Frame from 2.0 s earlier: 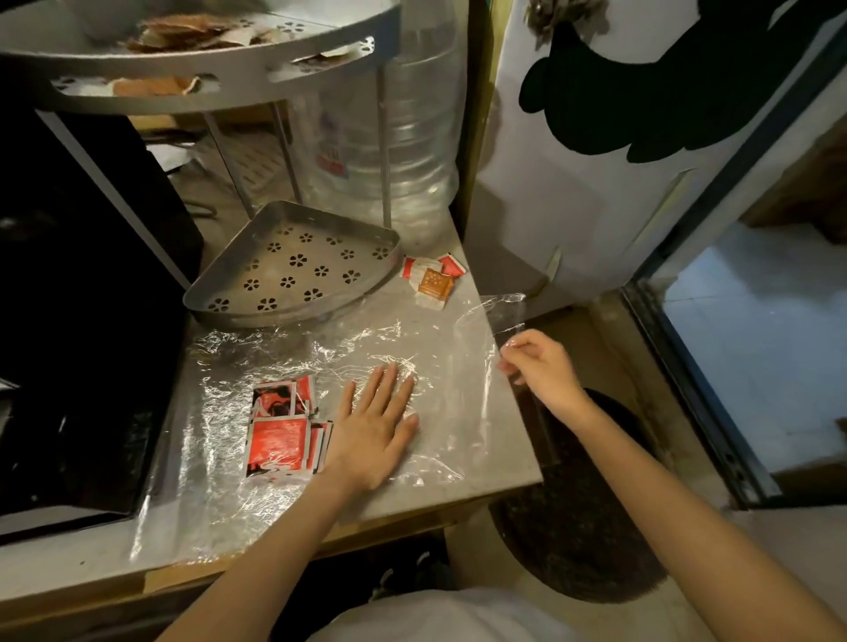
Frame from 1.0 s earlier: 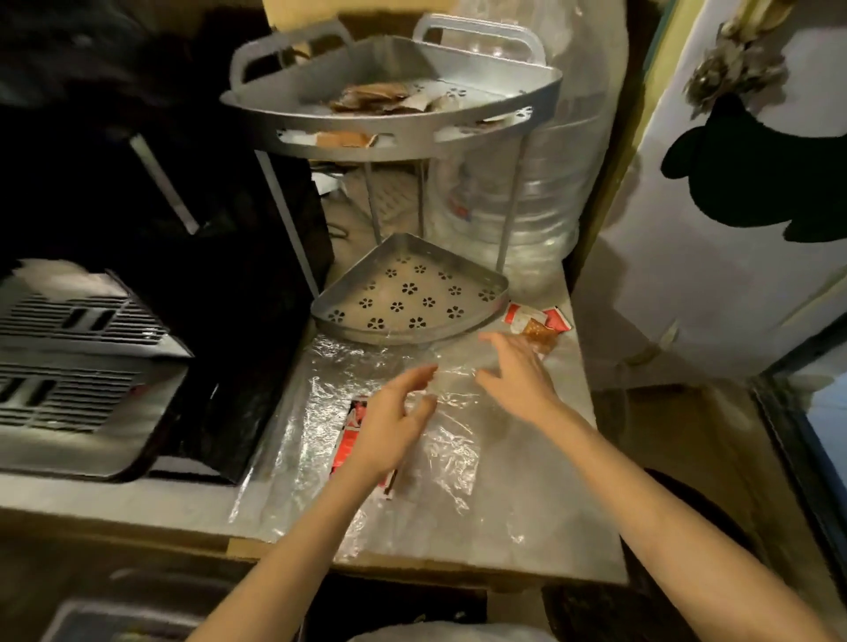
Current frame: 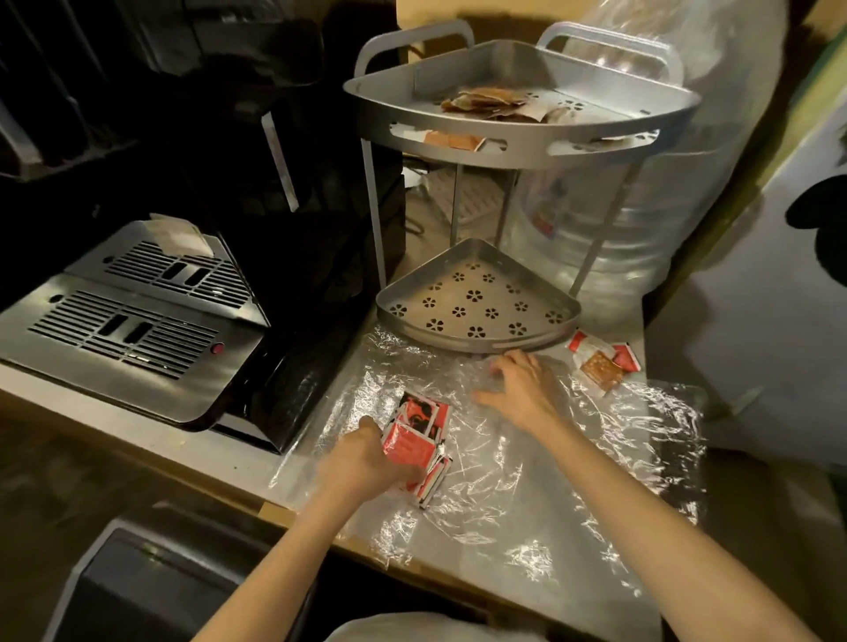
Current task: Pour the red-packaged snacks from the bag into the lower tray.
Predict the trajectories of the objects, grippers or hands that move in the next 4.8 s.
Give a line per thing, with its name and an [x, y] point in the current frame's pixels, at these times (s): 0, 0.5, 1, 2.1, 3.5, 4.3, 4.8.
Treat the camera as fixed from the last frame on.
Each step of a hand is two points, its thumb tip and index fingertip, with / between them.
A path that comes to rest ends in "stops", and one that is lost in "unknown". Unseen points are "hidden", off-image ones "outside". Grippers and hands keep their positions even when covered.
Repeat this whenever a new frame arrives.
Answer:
clear plastic bag: [536, 450] [503, 425] [474, 436] [453, 433] [511, 362] [542, 220] [510, 260]
bunch of red snack packets: [416, 446] [413, 400] [429, 361] [451, 368] [508, 277] [519, 207] [495, 271]
left hand: [425, 471]/[380, 437] [410, 421]/[388, 385] [404, 352]/[415, 355] [393, 347]/[422, 352] [505, 281]/[498, 267] [534, 208]/[557, 143] [486, 282]/[485, 237]
right hand: [466, 396]/[484, 368] [500, 372]/[510, 351] [490, 348]/[486, 358] [464, 363]/[482, 353] [556, 285]/[553, 263] [589, 190]/[589, 183] [530, 257]/[542, 243]

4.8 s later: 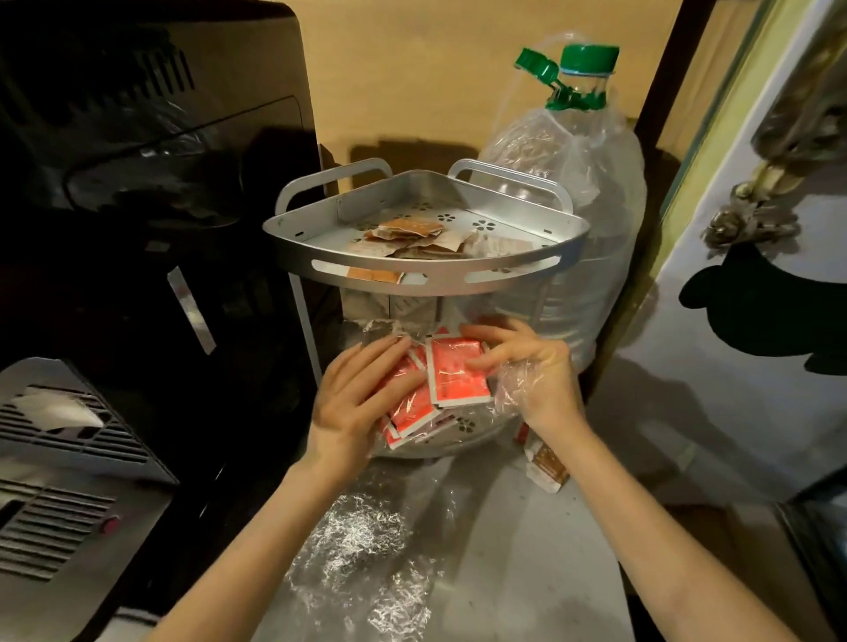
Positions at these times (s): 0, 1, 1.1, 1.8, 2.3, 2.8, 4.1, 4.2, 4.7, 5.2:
clear plastic bag: [443, 390] [433, 384] [433, 383] [421, 376] [424, 376] [425, 377] [431, 361] [429, 357] [425, 366] [420, 365]
bunch of red snack packets: [434, 384] [407, 376] [405, 375] [409, 383] [421, 406] [420, 403] [428, 412] [426, 414] [416, 428] [416, 428]

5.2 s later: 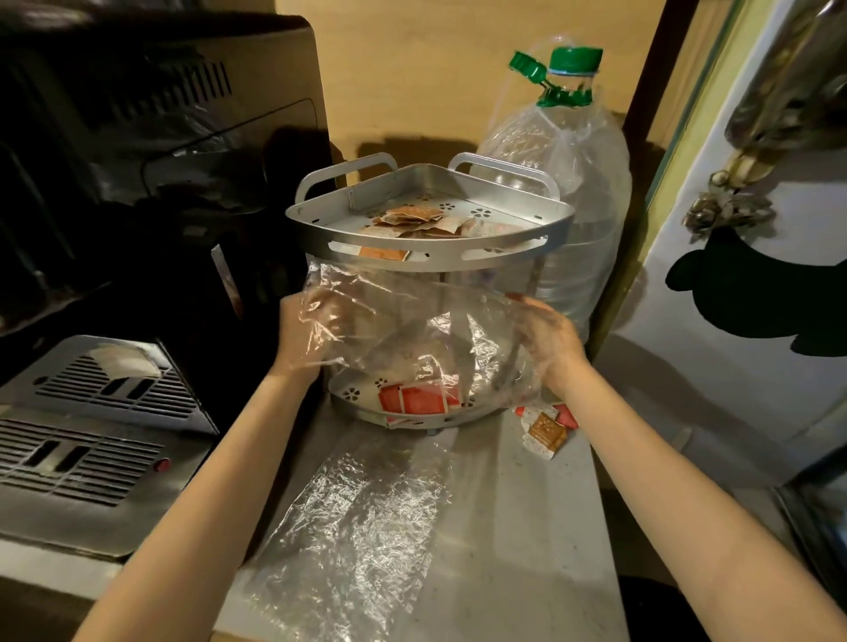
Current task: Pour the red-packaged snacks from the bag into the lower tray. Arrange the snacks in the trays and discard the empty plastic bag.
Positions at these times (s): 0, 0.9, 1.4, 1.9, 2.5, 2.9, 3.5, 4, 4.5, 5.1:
clear plastic bag: [423, 338] [424, 343] [430, 373] [431, 397] [433, 460] [364, 511] [336, 545] [350, 542] [367, 544] [407, 436]
left hand: [345, 311]/[355, 308] [348, 288]/[349, 277] [345, 310]/[345, 284] [322, 330]/[338, 308] [305, 468]/[343, 461] [303, 530]/[300, 531] [384, 536]/[362, 481] [374, 529]/[353, 478] [370, 514]/[354, 482] [541, 417]/[543, 387]
right hand: [520, 310]/[504, 299] [511, 293]/[506, 290] [511, 302]/[503, 293] [528, 315]/[522, 312] [539, 344]/[514, 370] [439, 413]/[442, 400] [366, 438]/[374, 428] [366, 501]/[370, 452] [398, 465]/[387, 435] [545, 425]/[559, 397]

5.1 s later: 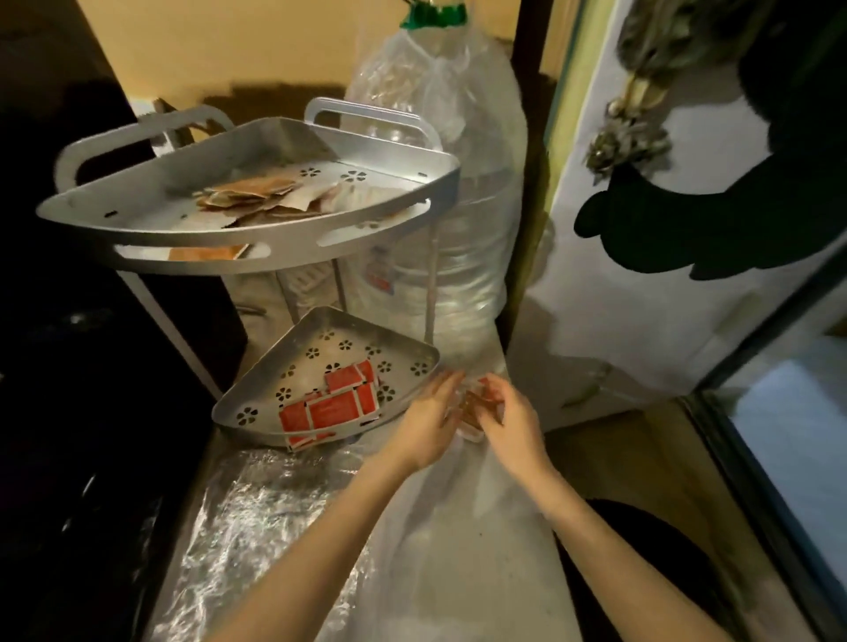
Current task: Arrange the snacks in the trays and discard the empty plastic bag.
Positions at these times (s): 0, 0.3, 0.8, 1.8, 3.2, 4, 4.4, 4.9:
orange-brown snack packet: [472, 408] [477, 410] [481, 406] [319, 97] [331, 178] stops
whitish snack packet: [458, 400] [460, 400] [463, 400] [267, 102] [282, 177] stops
red snack packet: [452, 386] [452, 386] [452, 386] [452, 386] [452, 386] [464, 392] [457, 395] [319, 353]
red snack packet: [488, 390] [488, 390] [488, 390] [488, 390] [488, 390] [488, 400] [484, 374] [370, 347]
left hand: [463, 402]/[462, 367] [472, 415]/[477, 374] [466, 411]/[469, 380] [253, 80]/[271, 65] [478, 382]/[477, 346] [466, 394]/[467, 360] [457, 394]/[452, 402] [310, 346]/[322, 342]
right hand: [470, 408]/[481, 373] [472, 423]/[489, 383] [476, 413]/[478, 403] [323, 88]/[319, 72] [494, 381]/[498, 354] [478, 412]/[493, 409] [491, 373]/[488, 370] [363, 345]/[368, 343]

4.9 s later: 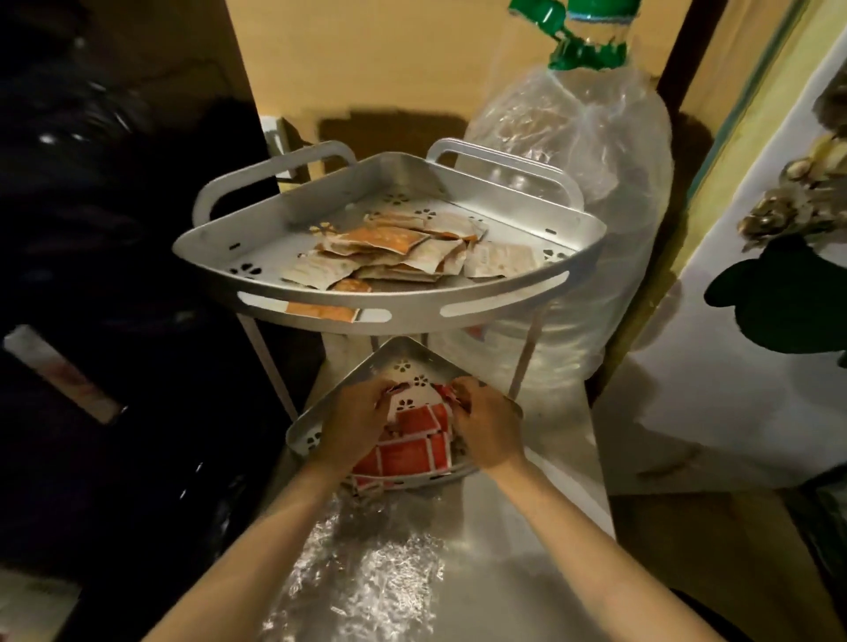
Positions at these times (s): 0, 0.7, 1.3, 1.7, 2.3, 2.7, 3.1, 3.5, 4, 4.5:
clear plastic bag: [364, 569] [364, 569] [364, 569] [364, 569] [364, 569] outside outside outside outside outside
crinkled clear plastic bag: [357, 576] [357, 576] [357, 576] [357, 576] [357, 576] outside outside outside outside outside
bunch of red snack packets: [408, 447] [404, 448] [408, 433] stops
red snack packet: [396, 389] [391, 406] [391, 389] stops
red snack packet: [449, 393] [426, 401] [433, 383] stops
left hand: [390, 385]/[402, 381] [403, 443]/[396, 417] [403, 434]/[391, 404] [383, 423]/[378, 424] [386, 465]/[395, 447] [303, 590]/[282, 526] [323, 602]/[259, 533] [304, 595]/[269, 527] outside/[357, 567] [354, 506]/[354, 435]
right hand: [444, 392]/[448, 388] [411, 443]/[415, 410] [441, 418]/[451, 390] [438, 418]/[435, 399] [442, 489]/[448, 449] [416, 598]/[453, 560] outside/[409, 583] outside/[411, 568] [475, 604]/[485, 541] [532, 564]/[539, 484]

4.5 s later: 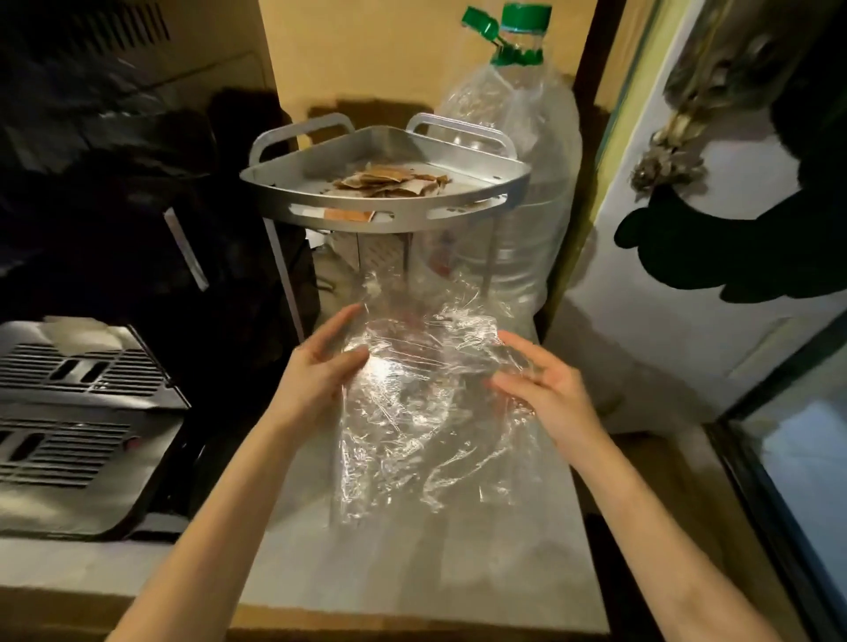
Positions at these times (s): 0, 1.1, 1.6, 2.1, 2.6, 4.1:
clear plastic bag: [430, 397] [429, 399] [430, 404] [345, 484] outside outside
crinkled clear plastic bag: [421, 404] [426, 403] [427, 407] [344, 488] outside outside
left hand: [372, 356]/[369, 311] [390, 386]/[387, 377] [430, 403]/[424, 393] [347, 531]/[311, 503] outside outside
right hand: [492, 377]/[495, 330] [492, 388]/[496, 381] [465, 415]/[464, 412] [383, 486]/[385, 475] outside outside

